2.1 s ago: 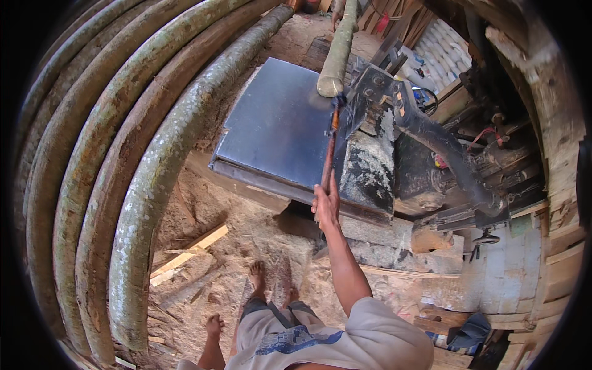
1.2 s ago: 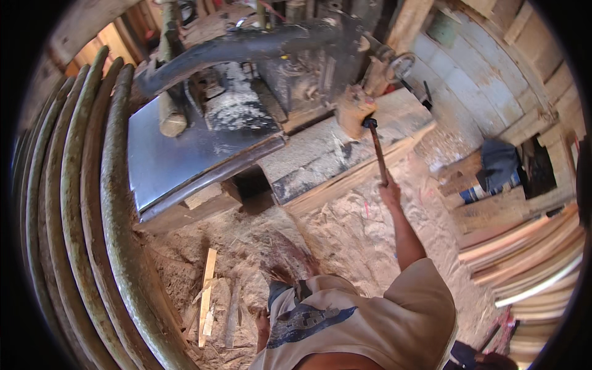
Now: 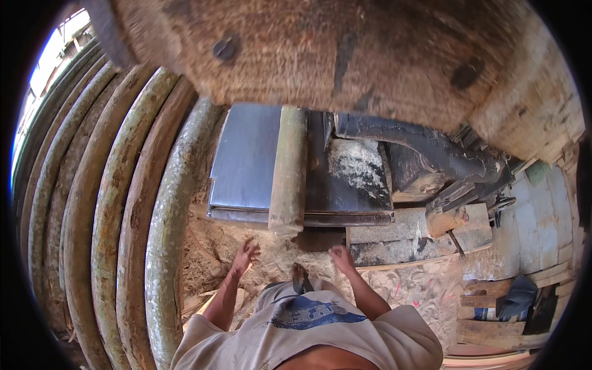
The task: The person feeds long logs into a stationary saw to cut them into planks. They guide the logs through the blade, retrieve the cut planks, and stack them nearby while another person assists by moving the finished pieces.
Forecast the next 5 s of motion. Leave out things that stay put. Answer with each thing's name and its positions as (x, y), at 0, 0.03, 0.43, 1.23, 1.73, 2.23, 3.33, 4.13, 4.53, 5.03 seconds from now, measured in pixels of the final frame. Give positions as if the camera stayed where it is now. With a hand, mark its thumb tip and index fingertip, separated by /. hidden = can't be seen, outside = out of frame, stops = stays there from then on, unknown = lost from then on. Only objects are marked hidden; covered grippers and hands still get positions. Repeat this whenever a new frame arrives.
long greenish log: (291, 148) (291, 148) (286, 186) (287, 177) (287, 218) (285, 254) (283, 327) outside outside outside
left hand: (255, 248)/(251, 242) (254, 240)/(250, 233) (269, 224)/(259, 207) (276, 312)/(269, 274) (274, 355)/(267, 321) outside/(265, 344) outside outside outside outside
right hand: (328, 253)/(332, 251) (328, 243)/(331, 242) (306, 209)/(313, 205) (290, 297)/(299, 267) (288, 345)/(299, 313) (286, 369)/(297, 337) outside outside outside outside

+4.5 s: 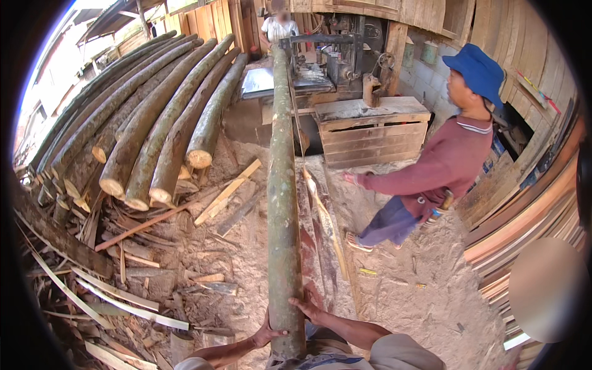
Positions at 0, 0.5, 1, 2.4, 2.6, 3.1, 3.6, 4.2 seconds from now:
long greenish log: (282, 166) (285, 221) (288, 281) (266, 275) (260, 219) (262, 138) (261, 98) (285, 56)
left hand: (287, 331)/(273, 303) outside/(277, 354) outside outside outside/(237, 360) (237, 272)/(220, 270) (225, 172)/(229, 175) (245, 111)/(243, 119)
right hand: (288, 304)/(295, 289) (293, 357)/(301, 339) outside outside (266, 350)/(261, 340) (276, 223)/(257, 227) (293, 141)/(291, 144) (289, 86)/(293, 82)

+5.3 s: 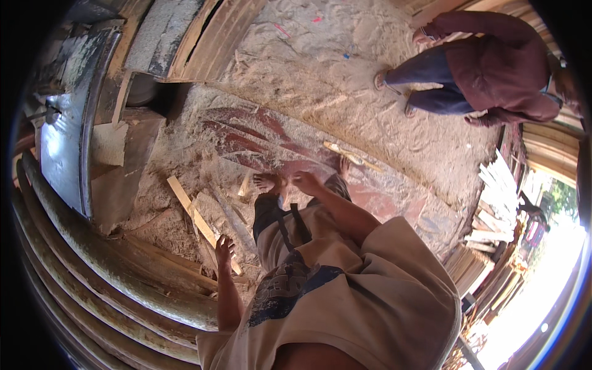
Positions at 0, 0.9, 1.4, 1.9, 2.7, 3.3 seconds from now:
left hand: (226, 237)/(223, 234) (308, 209)/(303, 210) (182, 211)/(182, 209) (151, 176)/(153, 176) (77, 163)/(82, 163) (82, 163)/(87, 162)
right hand: (290, 182)/(291, 175) (322, 102)/(323, 101) (161, 89)/(162, 91) unknown

